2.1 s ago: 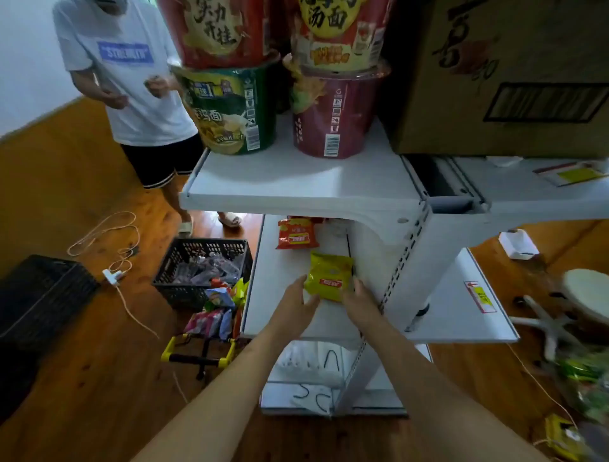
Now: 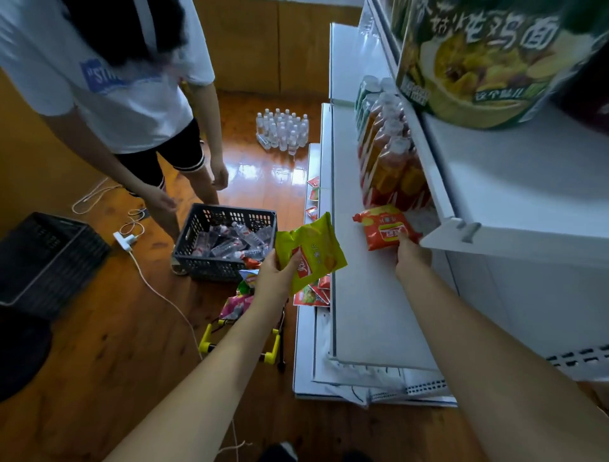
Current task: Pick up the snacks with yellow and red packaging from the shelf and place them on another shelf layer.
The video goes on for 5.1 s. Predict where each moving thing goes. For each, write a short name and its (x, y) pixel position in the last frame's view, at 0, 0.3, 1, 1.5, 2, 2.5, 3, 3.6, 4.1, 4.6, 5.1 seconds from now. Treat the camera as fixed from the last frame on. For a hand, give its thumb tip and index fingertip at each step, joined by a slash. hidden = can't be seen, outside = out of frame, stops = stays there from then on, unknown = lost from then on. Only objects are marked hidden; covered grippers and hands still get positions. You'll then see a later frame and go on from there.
yellow chip bag: (311, 252) (323, 253) (501, 436) outside hidden hidden hidden hidden hidden hidden hidden
red chip bag: hidden (408, 240) outside outside hidden hidden hidden hidden hidden hidden hidden
left hand: (303, 249)/(298, 247) (317, 256)/(305, 242) (537, 367)/(523, 372) outside unknown

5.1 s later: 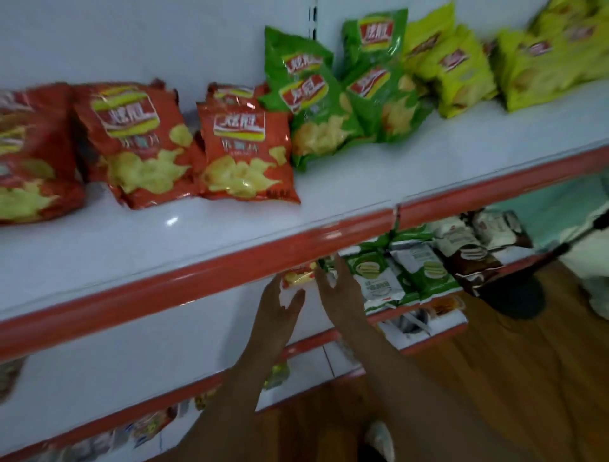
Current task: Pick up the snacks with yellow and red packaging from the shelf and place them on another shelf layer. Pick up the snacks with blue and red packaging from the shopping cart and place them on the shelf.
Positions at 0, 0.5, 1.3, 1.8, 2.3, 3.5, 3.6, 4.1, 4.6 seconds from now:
left hand: (302, 285)/(288, 265) (199, 337)/(184, 311) unknown
right hand: (315, 266)/(335, 251) (231, 307)/(244, 280) unknown

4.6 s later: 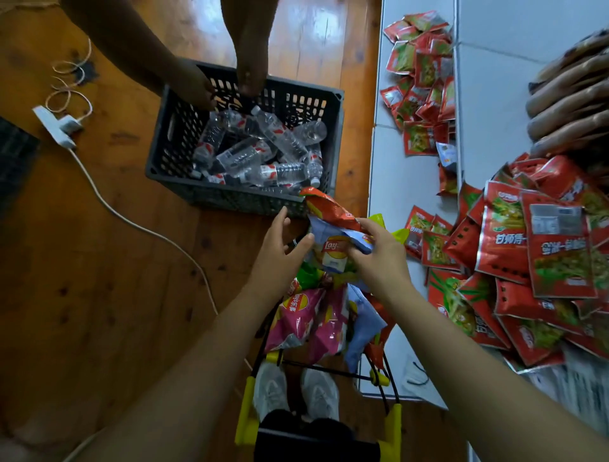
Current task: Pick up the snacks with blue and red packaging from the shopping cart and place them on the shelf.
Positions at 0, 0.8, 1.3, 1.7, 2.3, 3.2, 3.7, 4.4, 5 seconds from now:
blue and red chip bag pair: (333, 238) (401, 402) hidden hidden hidden hidden hidden hidden hidden
left hand: (310, 232)/(285, 204) (472, 419)/(411, 365) unknown
right hand: (346, 241)/(346, 222) (481, 410)/(525, 347) unknown

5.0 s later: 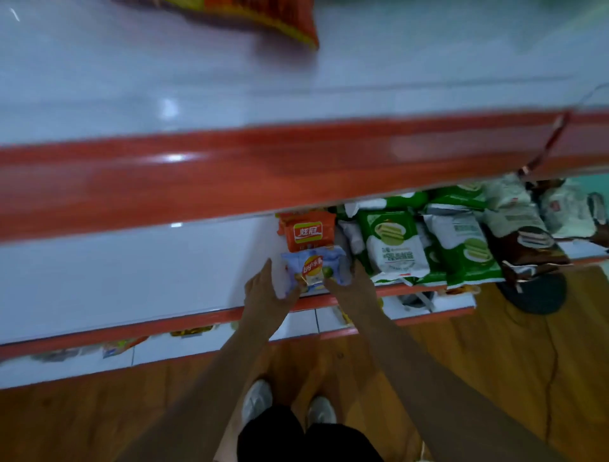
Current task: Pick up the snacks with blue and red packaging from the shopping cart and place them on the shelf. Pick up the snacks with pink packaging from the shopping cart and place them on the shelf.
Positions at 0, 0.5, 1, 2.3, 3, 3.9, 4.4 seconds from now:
left hand: (305, 282)/(279, 261) (274, 321)/(254, 262) outside unknown
right hand: (321, 277)/(349, 258) (322, 285)/(361, 249) outside unknown

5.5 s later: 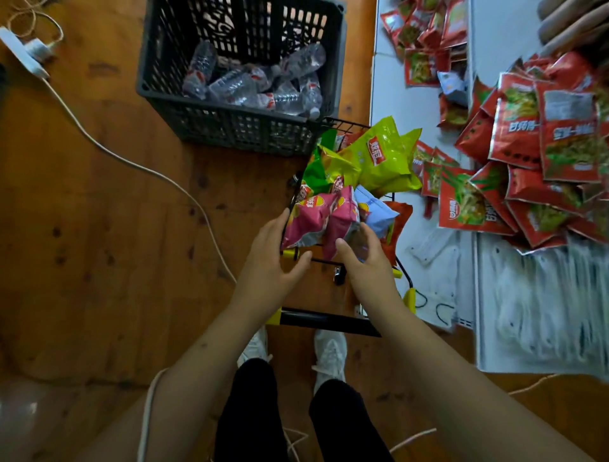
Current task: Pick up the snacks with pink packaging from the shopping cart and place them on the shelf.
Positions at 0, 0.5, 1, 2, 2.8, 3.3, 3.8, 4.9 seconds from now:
pair of pink chip bags: (322, 220) (332, 213) (360, 212) hidden hidden hidden hidden hidden
left hand: (312, 249)/(288, 206) (338, 214)/(321, 192) (323, 204)/(324, 188) unknown
right hand: (340, 236)/(357, 218) (339, 221)/(356, 208) (355, 224)/(402, 197) unknown

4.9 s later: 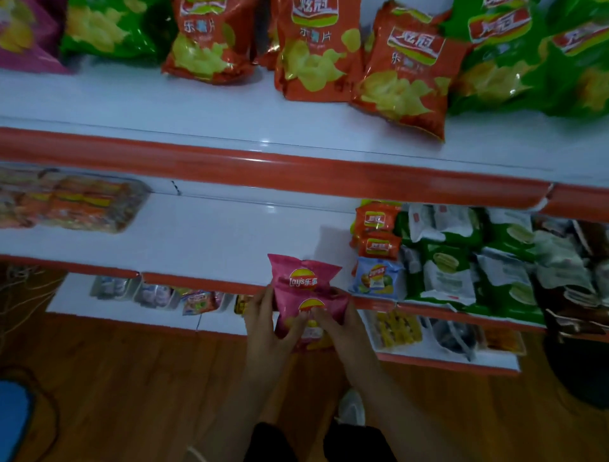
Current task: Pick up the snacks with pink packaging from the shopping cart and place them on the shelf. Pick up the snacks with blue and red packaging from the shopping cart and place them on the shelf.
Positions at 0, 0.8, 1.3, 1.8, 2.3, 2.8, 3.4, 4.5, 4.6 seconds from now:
pair of pink chip bags: (307, 298) (326, 230) (325, 224) (322, 224) (322, 224) hidden hidden hidden hidden
left hand: (305, 309)/(282, 281) (322, 244)/(315, 227) (321, 237)/(307, 214) (312, 243)/(291, 221) (158, 345)/(130, 319) unknown
right hand: (310, 307)/(324, 287) (324, 239)/(344, 220) (328, 228)/(348, 218) (318, 239)/(350, 228) (159, 296)/(190, 258) outside unknown

